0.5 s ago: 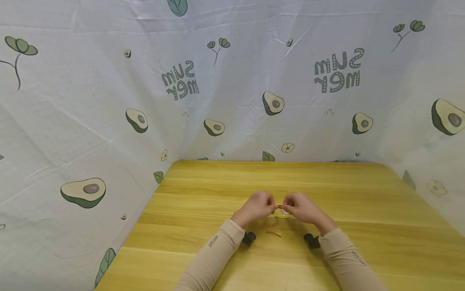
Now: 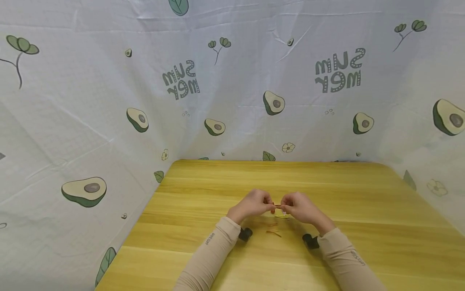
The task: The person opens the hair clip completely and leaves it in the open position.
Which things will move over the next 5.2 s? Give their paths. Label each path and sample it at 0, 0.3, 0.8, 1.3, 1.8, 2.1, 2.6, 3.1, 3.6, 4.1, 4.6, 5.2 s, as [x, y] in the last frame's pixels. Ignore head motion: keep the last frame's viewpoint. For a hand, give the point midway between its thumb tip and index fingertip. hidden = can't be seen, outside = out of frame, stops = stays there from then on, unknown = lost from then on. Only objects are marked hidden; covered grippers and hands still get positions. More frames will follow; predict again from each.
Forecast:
brown hair clip: [278, 206] [277, 208] [273, 208] [271, 211] [270, 214] [271, 215] stops
left hand: [283, 211] [281, 212] [277, 212] [276, 215] [275, 217] [275, 217] [275, 218] stops
right hand: [292, 210] [290, 211] [286, 211] [286, 215] [286, 219] stops

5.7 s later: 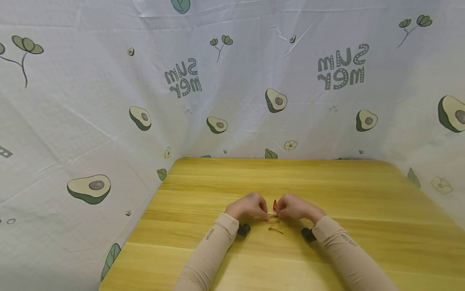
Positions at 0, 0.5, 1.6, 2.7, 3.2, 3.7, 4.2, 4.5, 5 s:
left hand: [277, 219] [278, 211] [281, 211] [276, 206] [276, 205] [279, 207] [283, 206] [286, 205] [289, 204]
right hand: [288, 217] [290, 205] [288, 204] [291, 206] [291, 206] [292, 206] [295, 204] stops

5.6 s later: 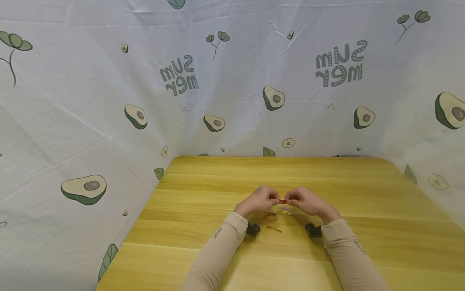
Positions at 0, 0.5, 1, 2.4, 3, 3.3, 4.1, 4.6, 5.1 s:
red hair clip: [283, 201] [284, 202] [286, 204] [290, 210] [290, 214] [290, 217] [290, 219] stops
left hand: [288, 204] [289, 204] [291, 206] [296, 212] [295, 216] [295, 218] [293, 221] stops
right hand: [295, 204] [296, 206] [298, 208] [304, 214] [305, 219] [306, 222] stops

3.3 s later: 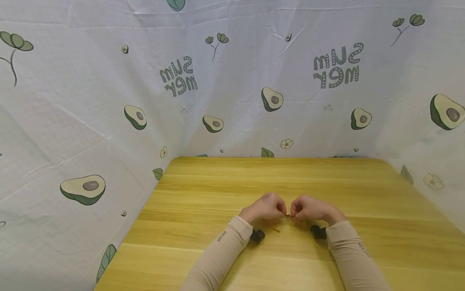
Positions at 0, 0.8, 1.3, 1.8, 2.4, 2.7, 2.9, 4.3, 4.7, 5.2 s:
left hand: [293, 218] [292, 220] [293, 221] [292, 222] [288, 213] [285, 211] [285, 212] [285, 213] [288, 212] [290, 208]
right hand: [304, 221] [304, 222] [304, 225] [303, 224] [302, 215] stops

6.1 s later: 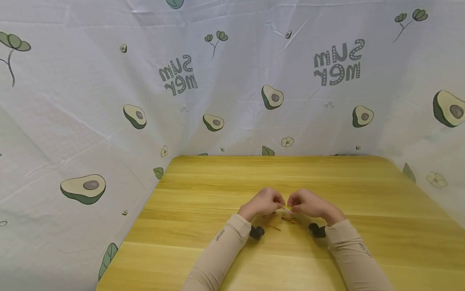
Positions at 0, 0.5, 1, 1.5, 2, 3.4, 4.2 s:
yellow hair clip: [286, 207] [286, 208] [287, 209] [288, 211] [289, 215] [291, 225] [291, 227]
left hand: [292, 207] [292, 208] [293, 210] [293, 211] [294, 215] [296, 228] [296, 231]
right hand: [299, 212] [299, 212] [300, 214] [301, 214] [303, 218] [308, 227] [309, 230]

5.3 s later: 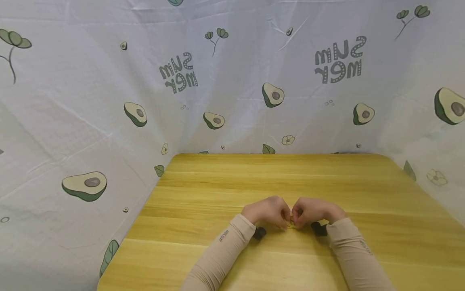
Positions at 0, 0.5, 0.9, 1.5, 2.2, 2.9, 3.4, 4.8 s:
left hand: [294, 227] [294, 211] [293, 203] [294, 207] [289, 207] [294, 209] stops
right hand: [308, 227] [304, 212] [302, 209] [302, 212] [304, 212] [303, 211] stops

